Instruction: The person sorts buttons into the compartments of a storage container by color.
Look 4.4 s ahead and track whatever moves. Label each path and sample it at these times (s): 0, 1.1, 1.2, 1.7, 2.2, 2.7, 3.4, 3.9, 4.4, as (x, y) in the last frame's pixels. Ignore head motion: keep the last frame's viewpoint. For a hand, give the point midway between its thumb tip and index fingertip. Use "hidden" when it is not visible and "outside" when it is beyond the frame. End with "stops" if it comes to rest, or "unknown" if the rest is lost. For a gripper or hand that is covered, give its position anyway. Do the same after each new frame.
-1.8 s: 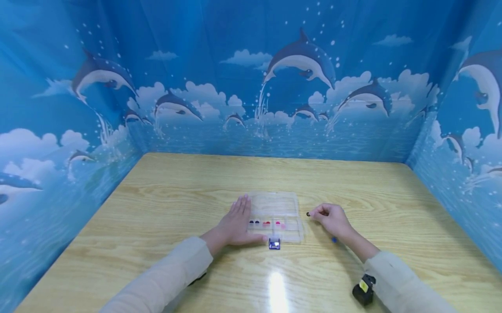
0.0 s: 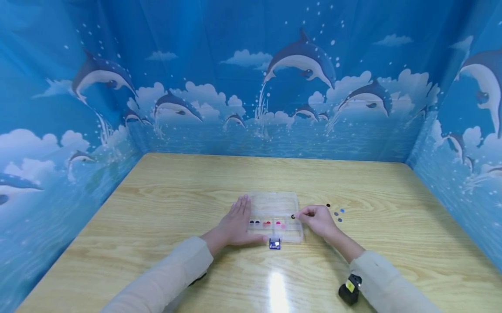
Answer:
right hand: (296, 218) (296, 220) (297, 219) (299, 214) (304, 209) (309, 208) (317, 201) (323, 198) (328, 197)

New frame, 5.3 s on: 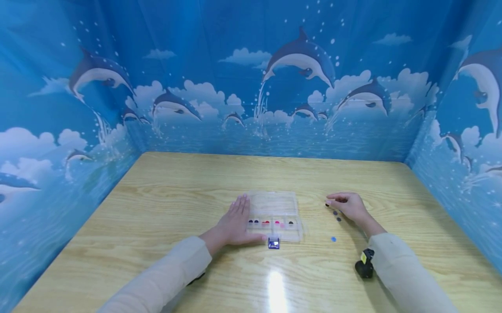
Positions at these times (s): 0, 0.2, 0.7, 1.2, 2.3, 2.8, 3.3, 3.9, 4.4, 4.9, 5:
right hand: (327, 199) (327, 201) (328, 204) (328, 205) (331, 205) (333, 205) (331, 206) (329, 208) (325, 210) stops

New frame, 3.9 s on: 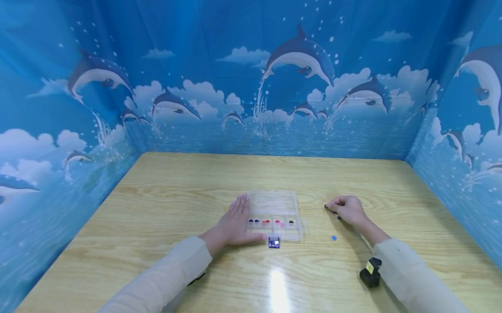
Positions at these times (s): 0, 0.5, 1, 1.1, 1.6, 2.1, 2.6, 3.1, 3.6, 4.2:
dark brown button: (326, 207) (322, 209) (320, 210) (319, 210) (314, 212) (311, 213) (304, 213) (299, 214) (295, 215) (294, 218)
right hand: (330, 207) (325, 209) (323, 210) (322, 210) (317, 212) (314, 213) (307, 214) (302, 214) (298, 216) (297, 219)

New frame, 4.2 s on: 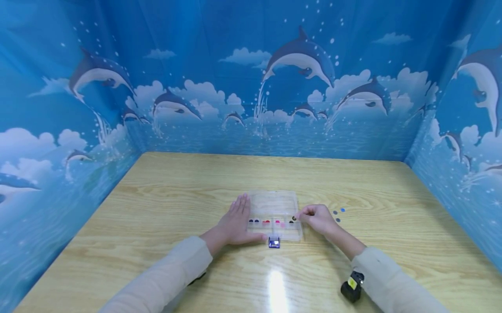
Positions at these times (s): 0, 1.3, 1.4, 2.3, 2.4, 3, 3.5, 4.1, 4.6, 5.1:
right hand: (297, 219) (301, 216) (301, 215) (312, 215) (313, 215) (321, 220) (328, 223) (333, 230) (335, 234) (333, 236)

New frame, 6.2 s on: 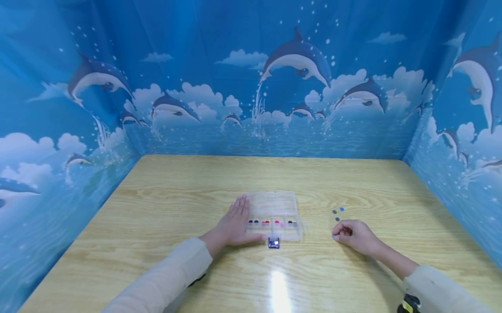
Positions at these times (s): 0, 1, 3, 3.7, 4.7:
blue button: (334, 237) (333, 234) (315, 226) (304, 224) (292, 227)
right hand: (333, 237) (334, 235) (316, 226) (306, 223) (294, 229)

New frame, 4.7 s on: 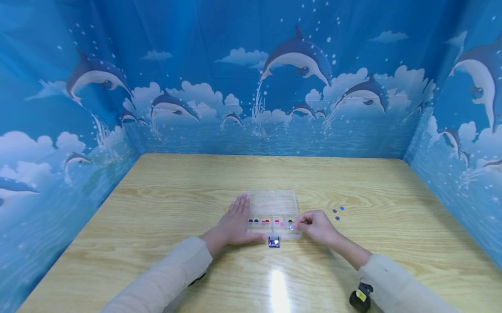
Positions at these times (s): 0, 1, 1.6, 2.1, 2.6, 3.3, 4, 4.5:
right hand: (294, 228) (294, 230) (301, 220) (314, 216) (323, 213) (334, 207) (341, 201) (342, 199)

